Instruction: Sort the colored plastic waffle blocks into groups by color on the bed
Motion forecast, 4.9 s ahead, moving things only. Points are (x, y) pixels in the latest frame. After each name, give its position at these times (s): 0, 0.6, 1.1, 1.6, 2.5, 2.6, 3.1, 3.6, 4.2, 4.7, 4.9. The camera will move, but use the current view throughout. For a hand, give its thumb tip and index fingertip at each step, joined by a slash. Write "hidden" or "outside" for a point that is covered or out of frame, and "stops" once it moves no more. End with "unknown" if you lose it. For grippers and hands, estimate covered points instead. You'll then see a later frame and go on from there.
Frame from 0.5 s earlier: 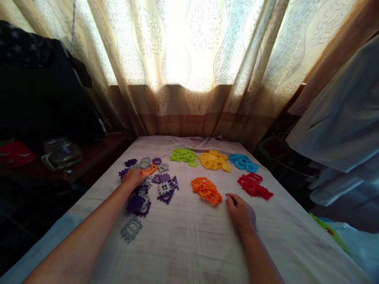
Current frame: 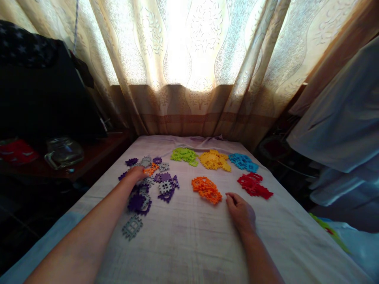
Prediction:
pile of orange waffle blocks: (207, 189) (207, 189) (207, 189) (207, 189) (207, 189) (207, 189) (203, 179) (218, 175) (221, 182) stops
orange square waffle block: (153, 168) (160, 166) (203, 181) hidden hidden hidden hidden hidden hidden hidden hidden
small orange waffle block: (147, 171) (147, 171) (147, 171) (157, 168) hidden hidden hidden hidden hidden hidden hidden
left hand: (148, 176)/(145, 175) (160, 163)/(156, 165) (198, 177)/(198, 177) (156, 171)/(154, 169) (196, 188)/(198, 185) (185, 194)/(189, 190) (168, 202)/(170, 194) (169, 201)/(170, 193) (160, 205)/(165, 199) (130, 170)/(128, 165) (134, 161)/(131, 158)
right hand: (229, 197)/(225, 194) (229, 196)/(225, 195) (230, 196)/(225, 194) (229, 195)/(225, 194) (230, 195)/(225, 192) (226, 194)/(224, 188) (194, 187)/(192, 181) (209, 180)/(208, 173) (186, 212)/(181, 207) (179, 198)/(179, 189) (181, 198)/(180, 191)

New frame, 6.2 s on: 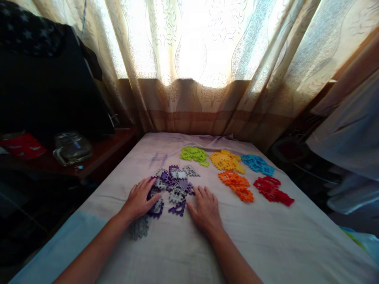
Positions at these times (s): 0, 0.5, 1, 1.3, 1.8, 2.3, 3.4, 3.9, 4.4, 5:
purple triangular waffle block: (189, 189) (191, 197) (206, 199) (211, 196) (213, 200) (213, 200) hidden hidden hidden hidden
purple triangular waffle block: (178, 209) (178, 209) (178, 209) (178, 209) (178, 209) (178, 214) (212, 200) hidden hidden hidden
solid purple square block: (152, 206) (152, 206) (152, 206) (152, 206) (152, 206) (152, 206) (157, 203) (202, 189) (222, 197) (222, 197)
gray lattice square block: (139, 227) (157, 220) (152, 225) stops
left hand: (157, 194)/(155, 180) (162, 195)/(158, 184) (137, 204)/(138, 194) (137, 201)/(137, 192) (138, 199)/(139, 191) (140, 200)/(140, 191) stops
right hand: (189, 201)/(192, 188) (191, 201)/(190, 195) (209, 203)/(209, 200) (210, 202)/(208, 200) (184, 196)/(185, 192) (180, 217)/(183, 206) (162, 210)/(159, 202) (211, 191)/(207, 187) (233, 193)/(230, 192) (180, 197)/(178, 190)

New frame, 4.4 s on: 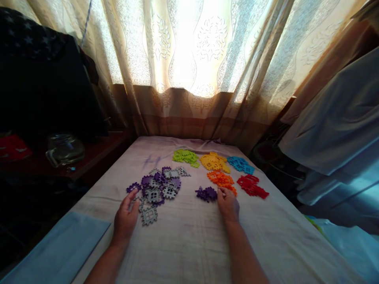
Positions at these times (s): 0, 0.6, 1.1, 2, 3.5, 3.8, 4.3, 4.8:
solid purple square block: (175, 183) (175, 183) (175, 184) (190, 185) (202, 189) hidden hidden hidden
solid purple square block: hidden hidden hidden (171, 191) (171, 191) (171, 191) (186, 184) (205, 187)
gray lattice square block: (170, 192) (170, 192) (170, 192) (181, 192) (150, 209) stops
left hand: (137, 200)/(135, 191) (137, 200)/(136, 191) (137, 200)/(136, 192) (137, 200)/(136, 191) (145, 203)/(147, 200) (142, 202)/(144, 197) stops
right hand: (219, 190)/(217, 189) (173, 195)/(171, 189) (177, 188)/(174, 182) (192, 190)/(194, 185) (198, 189)/(199, 186) (170, 198)/(173, 190) (187, 189)/(189, 184) (202, 187)/(202, 186)

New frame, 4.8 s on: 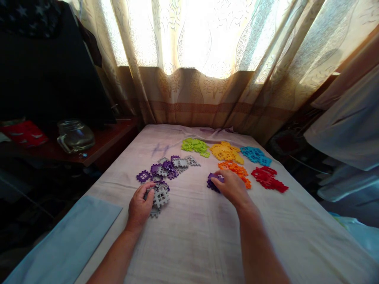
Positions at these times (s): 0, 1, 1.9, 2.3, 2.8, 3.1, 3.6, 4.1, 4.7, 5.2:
purple waffle block: (172, 174) (172, 174) (218, 180) (218, 181) hidden hidden hidden hidden hidden hidden
purple ring-shaped block: hidden (163, 186) (163, 186) (163, 186) (165, 185) (166, 189) (207, 182) (204, 182) hidden hidden
solid purple square block: hidden hidden (167, 167) (167, 167) (167, 167) (167, 167) (167, 167) (166, 167) (182, 170) (203, 184)
gray lattice square block: (160, 196) (160, 196) (160, 196) (160, 196) (157, 199) (153, 200) stops
left hand: (152, 190)/(154, 185) (151, 189)/(153, 184) (150, 197)/(149, 193) (149, 194)/(151, 185) (161, 203)/(162, 189) (157, 201)/(158, 188) (157, 199)/(158, 189) (154, 193)/(155, 188) stops
right hand: (213, 178)/(213, 176) (171, 175)/(174, 172) (221, 184)/(222, 177) (211, 186)/(206, 183) (169, 192)/(167, 183) (169, 194)/(170, 187) (214, 184)/(216, 178) (170, 173)/(169, 167) (185, 170)/(183, 167) (202, 173)/(201, 172)

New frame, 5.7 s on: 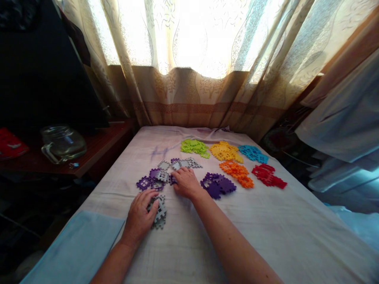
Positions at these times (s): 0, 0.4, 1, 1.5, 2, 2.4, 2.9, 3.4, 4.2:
purple lattice square block: (174, 179) (201, 177) hidden hidden hidden hidden hidden hidden hidden
purple ring-shaped block: (157, 185) (157, 185) (157, 185) (158, 187) (199, 172) (217, 179) hidden hidden hidden
right hand: (175, 184)/(171, 176) (200, 182)/(201, 173) (182, 183)/(174, 176) (161, 190)/(159, 186) (206, 169)/(202, 170) (226, 171)/(221, 174) (174, 168)/(174, 159) (180, 164)/(179, 164) unknown

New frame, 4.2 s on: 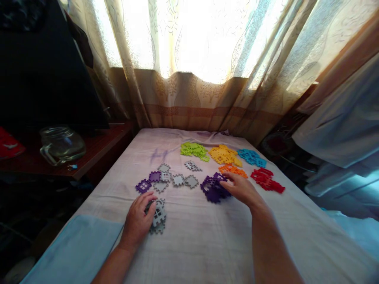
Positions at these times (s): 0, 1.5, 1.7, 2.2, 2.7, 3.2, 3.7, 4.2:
solid purple square block: (155, 177) (187, 171) (217, 186) (220, 183) hidden hidden hidden hidden
purple lattice square block: (143, 186) (143, 186) (143, 186) (143, 186) (143, 186) (139, 184) (212, 181) hidden
pile of purple waffle blocks: (215, 188) (215, 188) (215, 188) (215, 188) (215, 188) (215, 188) (215, 188) (224, 193)
left hand: (154, 202)/(156, 199) (149, 200)/(152, 198) (150, 200)/(152, 198) (146, 199)/(149, 195) (130, 196)/(132, 189) (132, 195)/(133, 188) (136, 194)/(135, 188) (149, 193)/(149, 186)

